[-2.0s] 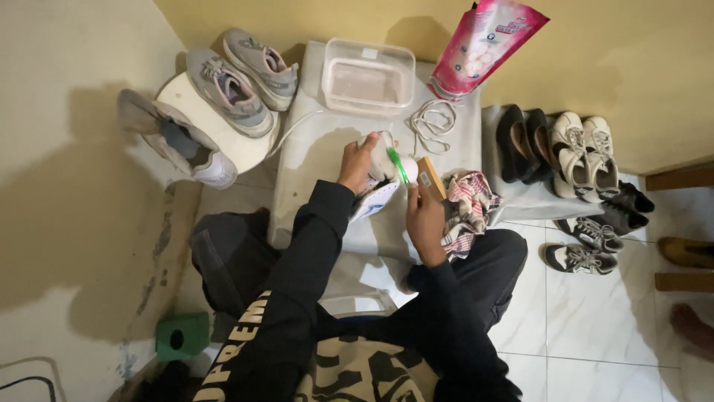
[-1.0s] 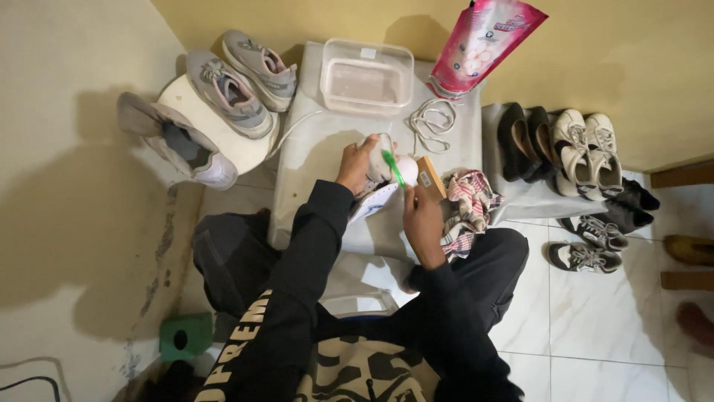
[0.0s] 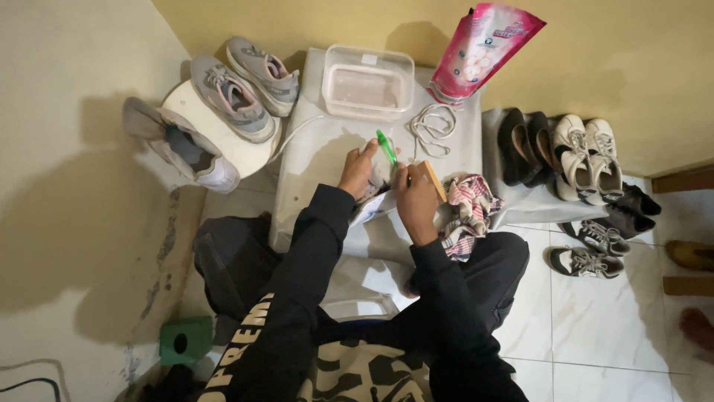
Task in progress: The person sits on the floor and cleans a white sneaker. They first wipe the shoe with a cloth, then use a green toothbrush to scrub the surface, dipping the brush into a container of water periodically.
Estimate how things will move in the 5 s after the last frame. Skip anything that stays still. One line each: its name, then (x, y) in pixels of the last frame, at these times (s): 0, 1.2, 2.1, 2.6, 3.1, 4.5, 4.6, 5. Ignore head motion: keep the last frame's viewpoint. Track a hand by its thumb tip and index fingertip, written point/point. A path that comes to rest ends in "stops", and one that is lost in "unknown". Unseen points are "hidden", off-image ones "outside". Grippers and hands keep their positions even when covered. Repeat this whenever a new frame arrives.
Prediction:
green toothbrush: (393, 156) (392, 160) (399, 185) (397, 184) (389, 172) (398, 192) (398, 189) (392, 186)
left hand: (388, 135)/(392, 148) (372, 140)/(375, 153) (373, 140)/(377, 154) (375, 136)/(373, 152) (368, 137)/(378, 155) (370, 136)/(381, 154) (373, 136)/(387, 155) (373, 134)/(391, 153)
right hand: (401, 166)/(403, 179) (403, 171)/(411, 174) (411, 201)/(419, 204) (408, 197)/(416, 201) (402, 183)/(409, 189) (412, 206)/(419, 208) (412, 203)/(419, 206) (402, 195)/(411, 199)

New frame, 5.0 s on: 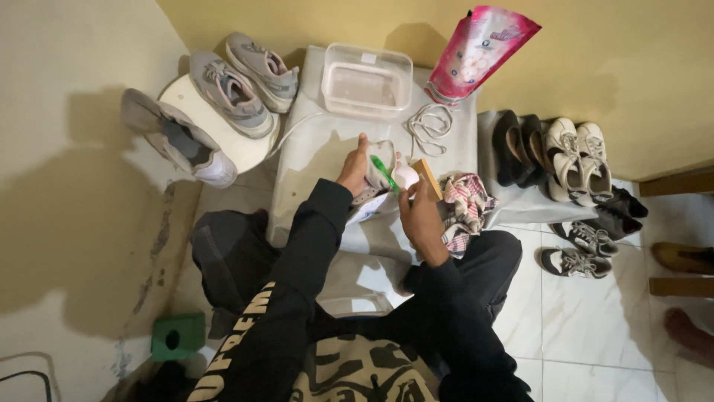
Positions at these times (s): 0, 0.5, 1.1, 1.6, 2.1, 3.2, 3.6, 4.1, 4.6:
white sneaker with blue logo: (378, 185) (377, 186) (376, 186) (376, 184) (378, 182) (378, 189) (378, 190) (370, 189) (352, 180)
green toothbrush: (390, 181) (388, 173) (386, 167) (385, 165) (386, 166) (386, 175) (388, 186) (404, 177) (394, 159)
left hand: (373, 129)/(389, 149) (367, 129)/(384, 149) (381, 130)/(390, 143) (364, 128)/(398, 137) (373, 125)/(402, 132) (377, 120)/(408, 135) (370, 116)/(389, 124) (377, 161)/(388, 138) (352, 150)/(371, 126)
right hand: (401, 190)/(409, 194) (399, 180)/(408, 186) (394, 173)/(402, 177) (398, 176)/(405, 181) (399, 180)/(406, 184) (398, 191)/(403, 195) (402, 203)/(407, 207) (386, 193)/(404, 179) (375, 175)/(383, 166)

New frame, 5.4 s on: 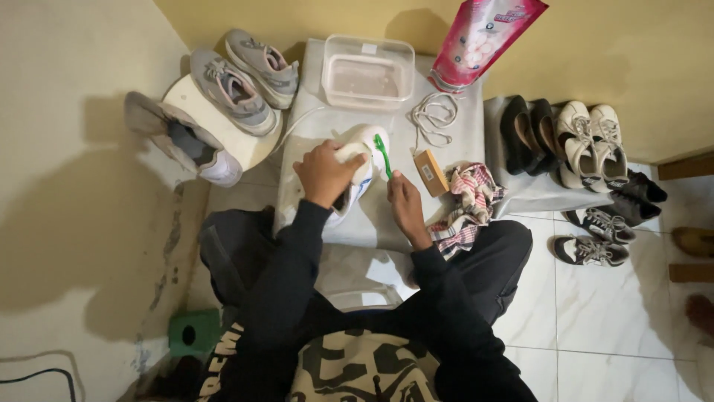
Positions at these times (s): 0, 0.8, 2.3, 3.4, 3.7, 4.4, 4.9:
green toothbrush: (386, 160) (371, 173) (364, 176) (379, 172) (372, 157) (374, 169) (369, 162)
left hand: (367, 158)/(339, 150) (336, 144)/(341, 141) (337, 146)/(341, 142) (340, 144)/(345, 142) (339, 145)/(344, 143) (328, 135)/(345, 140) (331, 138)/(346, 140)
right hand: (398, 170)/(389, 192) (382, 181)/(384, 202) (379, 182)/(378, 203) (390, 181)/(389, 208) (384, 166)/(379, 193) (386, 177)/(384, 201) (382, 170)/(383, 195)

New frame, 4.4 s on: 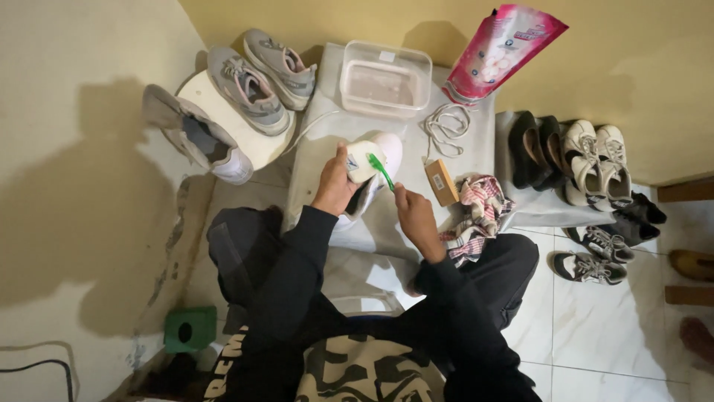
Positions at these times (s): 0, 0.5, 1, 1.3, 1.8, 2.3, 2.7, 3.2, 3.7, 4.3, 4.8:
green toothbrush: (386, 176) (382, 170) (377, 166) (388, 186) (380, 186) (370, 178) (367, 167) (367, 177) (384, 192) (393, 177) (385, 170)
right hand: (398, 185)/(394, 209) (395, 178)/(393, 202) (388, 173)/(389, 199) (404, 196)/(404, 222) (395, 192)/(395, 219) (382, 184)/(383, 201) (378, 174)/(379, 192) (377, 183)/(379, 203) (400, 201)/(398, 217) (406, 187)/(403, 209) (398, 176)/(395, 200)

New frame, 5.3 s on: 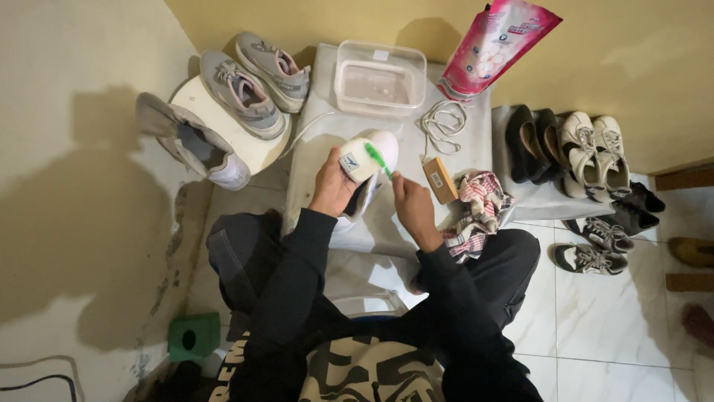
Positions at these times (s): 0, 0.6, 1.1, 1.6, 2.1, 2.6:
green toothbrush: (383, 165) (376, 173) (379, 158) (399, 165) (404, 154) (407, 96)
left hand: (336, 144)/(353, 144) (337, 144)/(354, 145) (339, 142)/(356, 142) (345, 145)/(338, 137) (364, 225)/(347, 197) (356, 196)/(337, 205)
right hand: (396, 175)/(393, 196) (391, 180)/(390, 203) (391, 166)/(390, 184) (412, 176)/(410, 195) (416, 167)/(413, 184) (417, 105)/(420, 103)

